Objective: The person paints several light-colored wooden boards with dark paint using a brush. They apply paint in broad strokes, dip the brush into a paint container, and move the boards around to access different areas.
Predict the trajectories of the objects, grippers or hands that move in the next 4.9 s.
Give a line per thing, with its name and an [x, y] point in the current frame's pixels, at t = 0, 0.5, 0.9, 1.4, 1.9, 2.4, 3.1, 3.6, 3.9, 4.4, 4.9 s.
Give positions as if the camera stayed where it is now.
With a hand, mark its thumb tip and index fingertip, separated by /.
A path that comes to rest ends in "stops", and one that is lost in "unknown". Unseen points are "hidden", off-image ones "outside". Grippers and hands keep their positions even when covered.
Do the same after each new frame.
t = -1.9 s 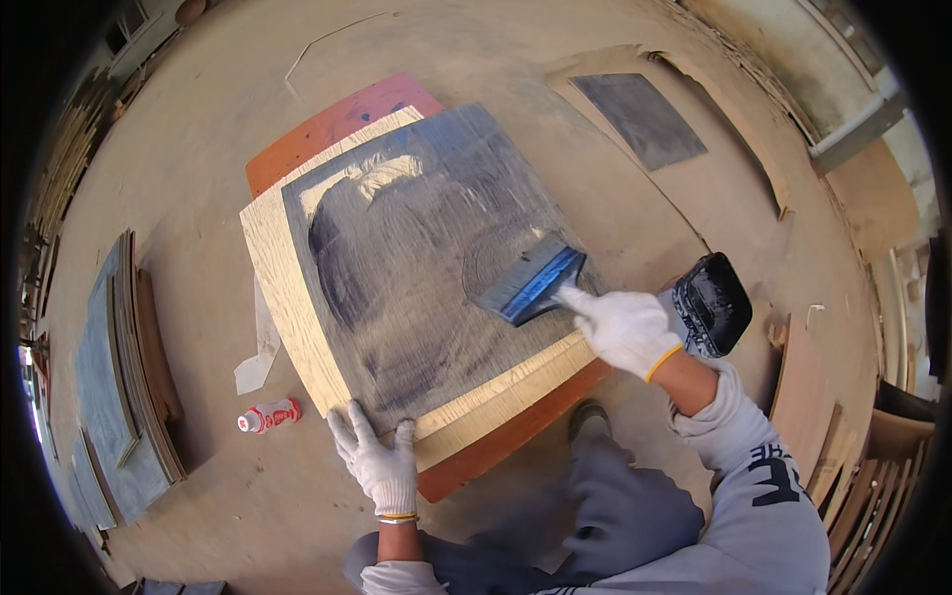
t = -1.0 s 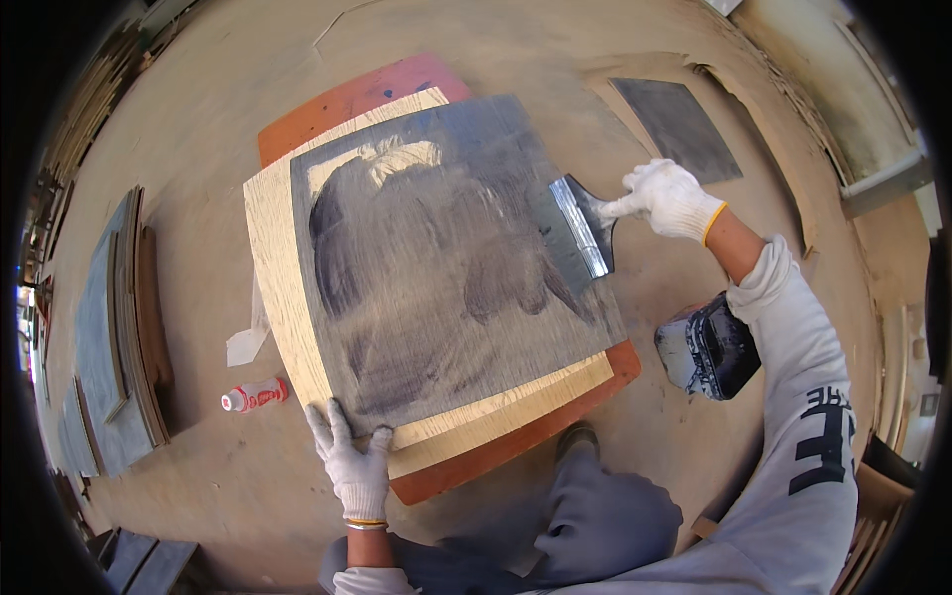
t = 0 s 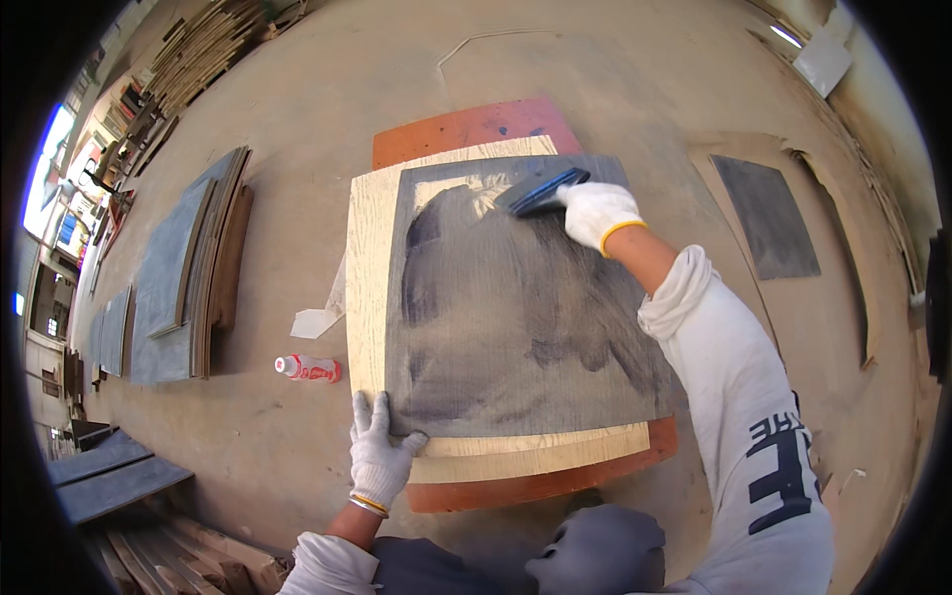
wide blue paintbrush: [544, 192] [500, 186] [441, 187] [449, 248] [511, 185] [491, 187] [549, 196] [559, 315] [554, 291] [577, 204] [700, 350]
left hand: [420, 440]/[379, 395] [428, 437]/[386, 395] [437, 435]/[394, 393] [442, 433]/[398, 391] [436, 433]/[394, 391] [435, 434]/[392, 393] [433, 432]/[390, 390] [436, 426]/[394, 383] [432, 428]/[390, 387] [439, 421]/[398, 378] [439, 422]/[398, 384]
right hand: [576, 206]/[568, 200] [524, 204]/[527, 201] [473, 194]/[477, 192] [486, 259]/[488, 253] [537, 199]/[540, 197] [523, 196]/[527, 192] [580, 215]/[573, 207] [616, 319]/[594, 307] [600, 314]/[582, 297] [608, 218]/[599, 203] [708, 406]/[720, 388]

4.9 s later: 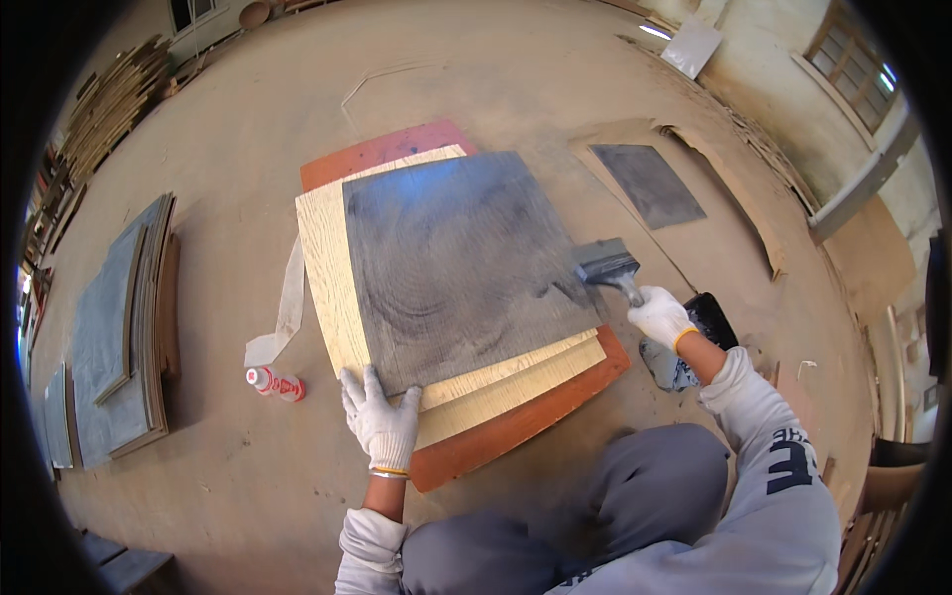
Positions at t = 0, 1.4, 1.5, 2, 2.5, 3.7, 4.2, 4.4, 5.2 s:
wide blue paintbrush: [610, 269] [793, 325] [786, 340] [767, 339] [782, 343] [694, 340] [695, 346] [705, 341] [719, 337]
dark-painted wooden board: [458, 265] [730, 265] [733, 274] [737, 281] [725, 277] stops
light wood-grain board: [330, 283] [330, 283] [330, 283] [330, 283] [330, 283] [417, 284] [427, 282] [436, 286] [461, 295]
left hand: [413, 391]/[367, 368] [680, 221]/[659, 238] [689, 224]/[669, 239] [701, 235]/[693, 241] [623, 219]/[614, 219] [336, 345]/[302, 344] [347, 355]/[322, 361] [362, 371]/[333, 370] [394, 434]/[362, 418]
right hand: [633, 307]/[637, 293] [770, 327]/[766, 333] [765, 340]/[759, 346] [747, 342]/[745, 350] [757, 350]/[757, 353] [717, 346]/[706, 345] [719, 355]/[708, 345] [728, 352]/[717, 345] [744, 361]/[733, 363]

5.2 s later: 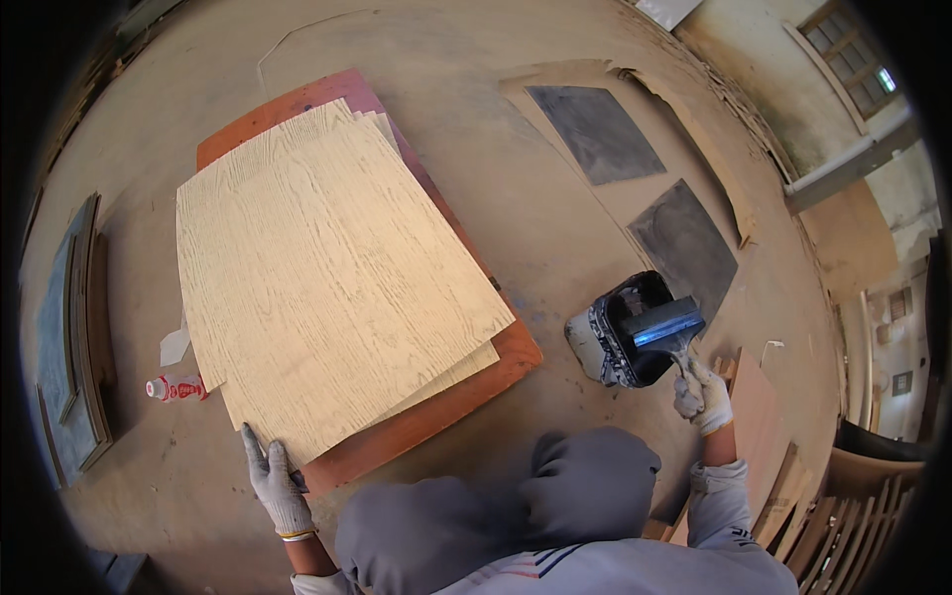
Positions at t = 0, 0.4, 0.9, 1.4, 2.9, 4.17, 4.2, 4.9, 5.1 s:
wide blue paintbrush: [668, 329] [674, 314] [317, 289] [308, 180] [222, 211] [230, 216] [234, 207] [247, 258] [254, 334]
light wood-grain board: [339, 280] [336, 287] [304, 286] stops
left hand: [272, 444]/[246, 424] [272, 446]/[247, 422] [280, 442]/[258, 420] [328, 451]/[289, 428] [324, 455]/[289, 430] [324, 452]/[290, 427] [325, 450]/[290, 426] [322, 466]/[308, 441] [309, 493]/[305, 446]
right hand: [697, 361]/[683, 363] [695, 340]/[674, 321] [381, 306]/[352, 278] [336, 193]/[332, 175] [239, 224]/[248, 219] [253, 220]/[257, 212] [248, 208]/[254, 200] [285, 249]/[266, 241] [298, 318]/[274, 316]

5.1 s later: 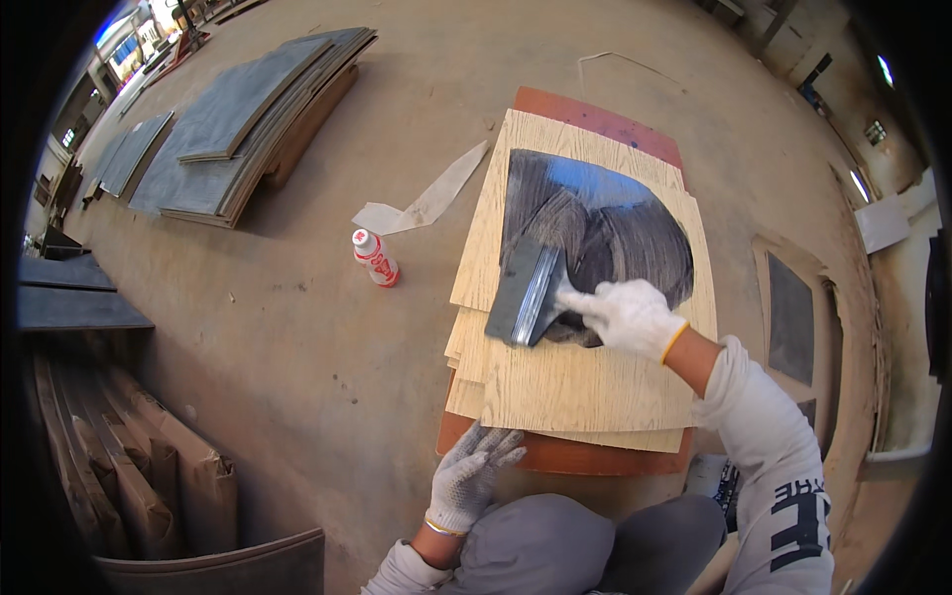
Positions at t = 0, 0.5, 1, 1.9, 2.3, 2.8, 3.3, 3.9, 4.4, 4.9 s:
wide blue paintbrush: [535, 295] [527, 269] [539, 330] [591, 375] [543, 385] [634, 415] [642, 375] [638, 313] [621, 182] [631, 184]
left hand: [482, 457]/[494, 413] [477, 442]/[477, 392] [481, 459]/[482, 418] [430, 439]/[430, 410] [431, 422]/[428, 394] [408, 420]/[405, 392] [425, 424]/[415, 396] [429, 421]/[416, 390] [423, 406]/[451, 399] [440, 415]/[453, 402]
right hand: [593, 319]/[566, 297] [580, 291]/[556, 273] [590, 363]/[562, 336] [634, 420]/[616, 386] [571, 451]/[568, 401] [653, 467]/[657, 430] [651, 431]/[657, 392] [660, 361]/[654, 326] [621, 201]/[619, 198] [633, 202]/[630, 197]

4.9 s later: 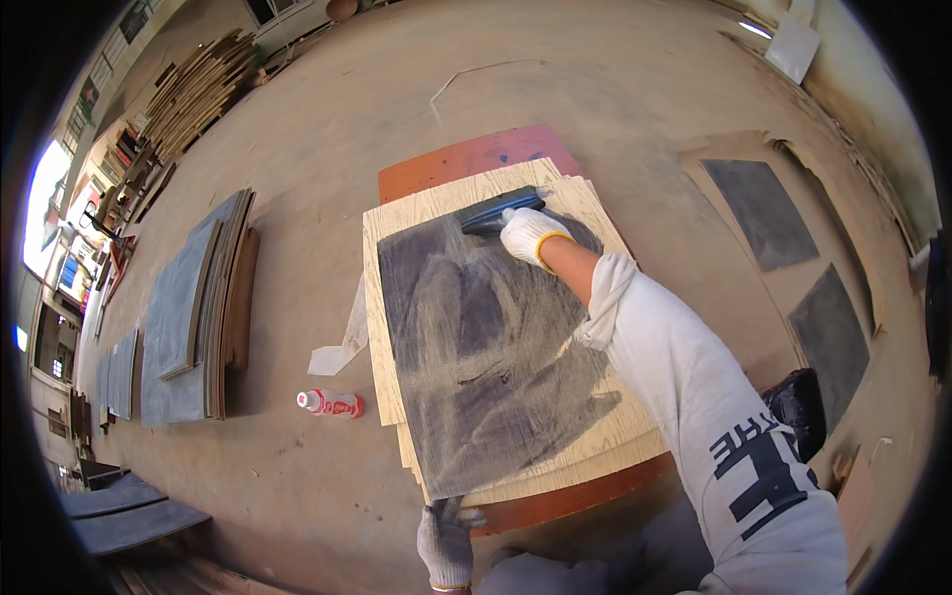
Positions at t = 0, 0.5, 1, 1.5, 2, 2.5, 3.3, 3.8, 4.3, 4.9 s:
wide blue paintbrush: [501, 211] [557, 207] [542, 276] [549, 221] [577, 206] [556, 207] [560, 204] [567, 205] [594, 269] [621, 328]
left hand: [432, 513]/[445, 494] [402, 554]/[405, 535] [536, 321]/[521, 296] [513, 239]/[516, 219] [541, 211]/[555, 194] [519, 209]/[530, 194] [524, 202]/[536, 190] [531, 204]/[543, 192] [556, 276]/[567, 253] [586, 347]/[596, 317]
right hand: [510, 229]/[511, 223] [570, 225]/[565, 220] [529, 282]/[503, 295] [797, 469]/[775, 435] [782, 499]/[768, 456] [796, 498]/[768, 462] [793, 501]/[765, 464] [792, 509]/[764, 471] [788, 543]/[773, 495] [822, 503]/[822, 451]

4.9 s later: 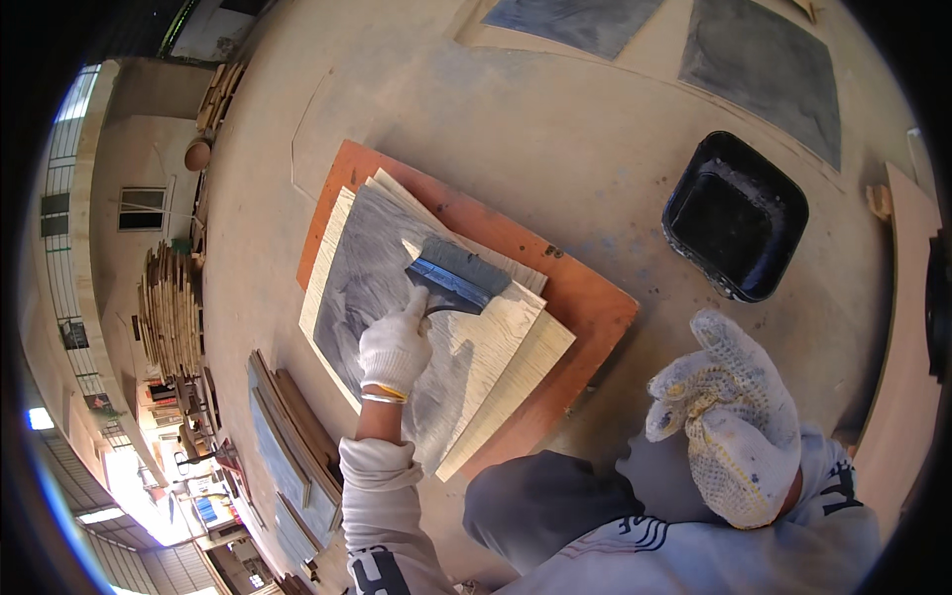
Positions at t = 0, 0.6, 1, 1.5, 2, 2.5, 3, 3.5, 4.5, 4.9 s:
wide blue paintbrush: [451, 281] [478, 301] [434, 330] [502, 323] [491, 338] [454, 401] [429, 442] [439, 339] [396, 302] [410, 283]
left hand: [425, 324]/[422, 294] [454, 350]/[450, 316] [400, 369]/[393, 338] [455, 313]/[459, 300] [445, 325]/[443, 313] [410, 401]/[413, 389] [393, 443]/[391, 432] [399, 335]/[404, 325] [379, 335]/[371, 331] [388, 315]/[379, 312]
right hand: [712, 422]/[706, 312] [718, 426]/[710, 318] [721, 436]/[709, 325] [711, 454]/[706, 335] [696, 454]/[686, 342] [689, 449]/[677, 341] unknown

